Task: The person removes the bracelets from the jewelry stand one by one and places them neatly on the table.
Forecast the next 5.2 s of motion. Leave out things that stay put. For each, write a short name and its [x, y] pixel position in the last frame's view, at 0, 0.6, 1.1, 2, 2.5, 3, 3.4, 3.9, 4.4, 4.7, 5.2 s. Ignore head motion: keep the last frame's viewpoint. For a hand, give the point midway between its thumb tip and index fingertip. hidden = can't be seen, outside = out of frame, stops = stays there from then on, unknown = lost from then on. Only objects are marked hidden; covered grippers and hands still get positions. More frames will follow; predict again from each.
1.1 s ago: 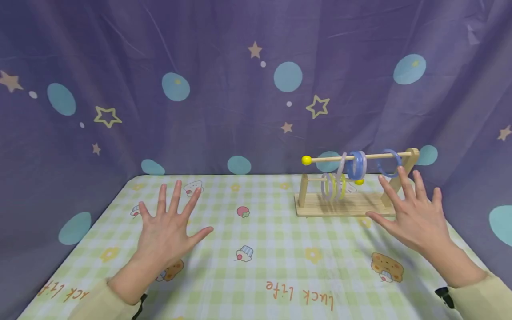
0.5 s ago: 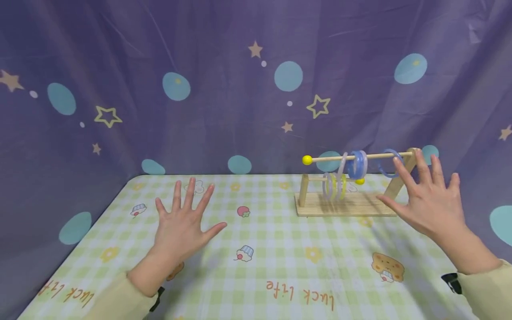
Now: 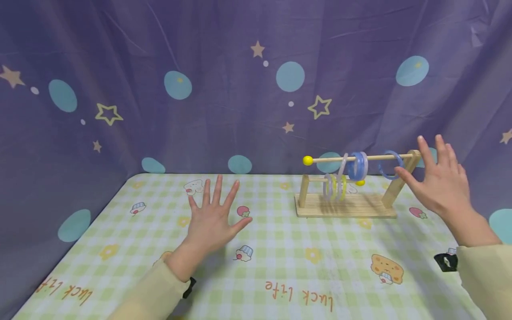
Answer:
translucent white bangle: [342, 168] [342, 168] [342, 168] [342, 168] [341, 167] [341, 167] [333, 168] [319, 167] [308, 162] [297, 163] [269, 170]
left hand: [239, 200] [265, 199] [288, 195] [327, 174] [337, 172] [337, 173] [327, 175] [314, 175] [301, 171] [290, 173] [258, 179]

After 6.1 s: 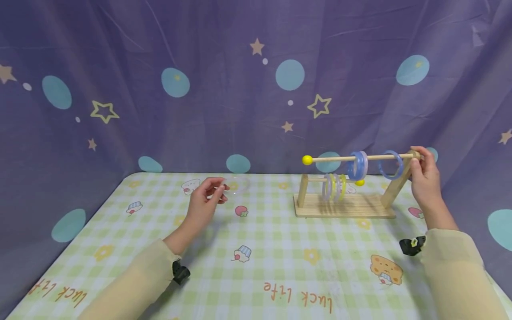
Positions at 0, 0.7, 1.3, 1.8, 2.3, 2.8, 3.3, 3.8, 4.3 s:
translucent white bangle: [236, 185] [214, 195] [209, 209] [209, 211] stops
left hand: [220, 184] [204, 189] [200, 199] [202, 199] [203, 202] [204, 202] [224, 192] [278, 196] [324, 193]

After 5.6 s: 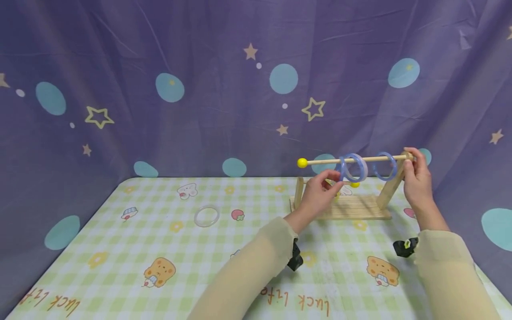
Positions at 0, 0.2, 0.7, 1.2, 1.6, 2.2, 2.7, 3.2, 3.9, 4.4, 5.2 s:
blue bangle: [342, 170] [337, 171] [329, 173] [322, 172] [315, 170] [308, 167] [297, 165] [278, 173] [247, 183] [234, 191] [231, 208]
left hand: [337, 180] [332, 180] [324, 182] [318, 182] [311, 182] [302, 180] [291, 177] [269, 184] [235, 182] [224, 185] [227, 199]

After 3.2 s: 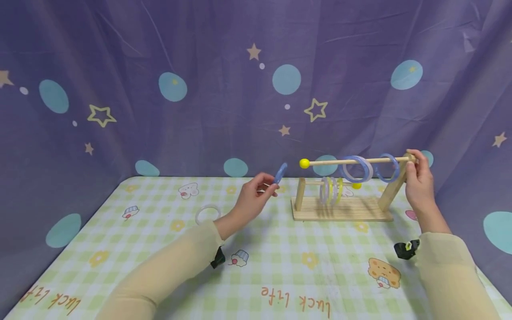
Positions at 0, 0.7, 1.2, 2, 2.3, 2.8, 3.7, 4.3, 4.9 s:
blue bangle: [280, 173] [249, 183] [236, 191] [233, 208] [235, 210] stops
left hand: [271, 185] [237, 182] [226, 185] [228, 199] [231, 200] [229, 201] [229, 204] [237, 199] [282, 199]

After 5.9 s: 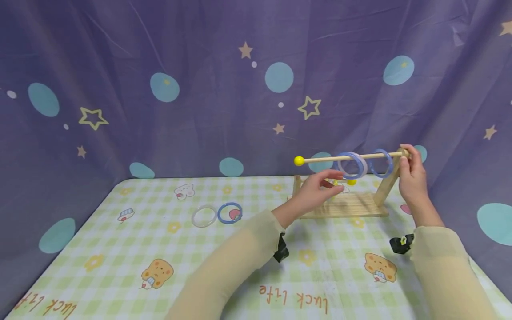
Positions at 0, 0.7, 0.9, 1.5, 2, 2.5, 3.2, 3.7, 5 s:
blue bangle: [350, 165] [351, 165] [350, 165] [334, 167] [321, 166] [310, 167] [304, 168] [299, 167] [268, 178]
left hand: [338, 181] [353, 178] [351, 179] [332, 178] [316, 176] [304, 176] [294, 174] [287, 172] [255, 176]

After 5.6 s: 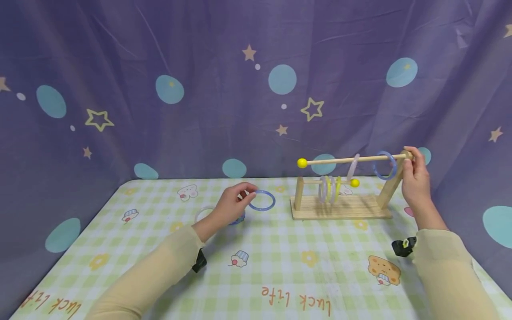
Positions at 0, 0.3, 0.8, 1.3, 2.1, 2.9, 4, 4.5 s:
blue bangle: [262, 200] [261, 207] [259, 210] stops
left hand: [252, 193] [253, 198] [253, 201] [254, 199] [252, 204] [272, 202] [328, 185] [340, 173]

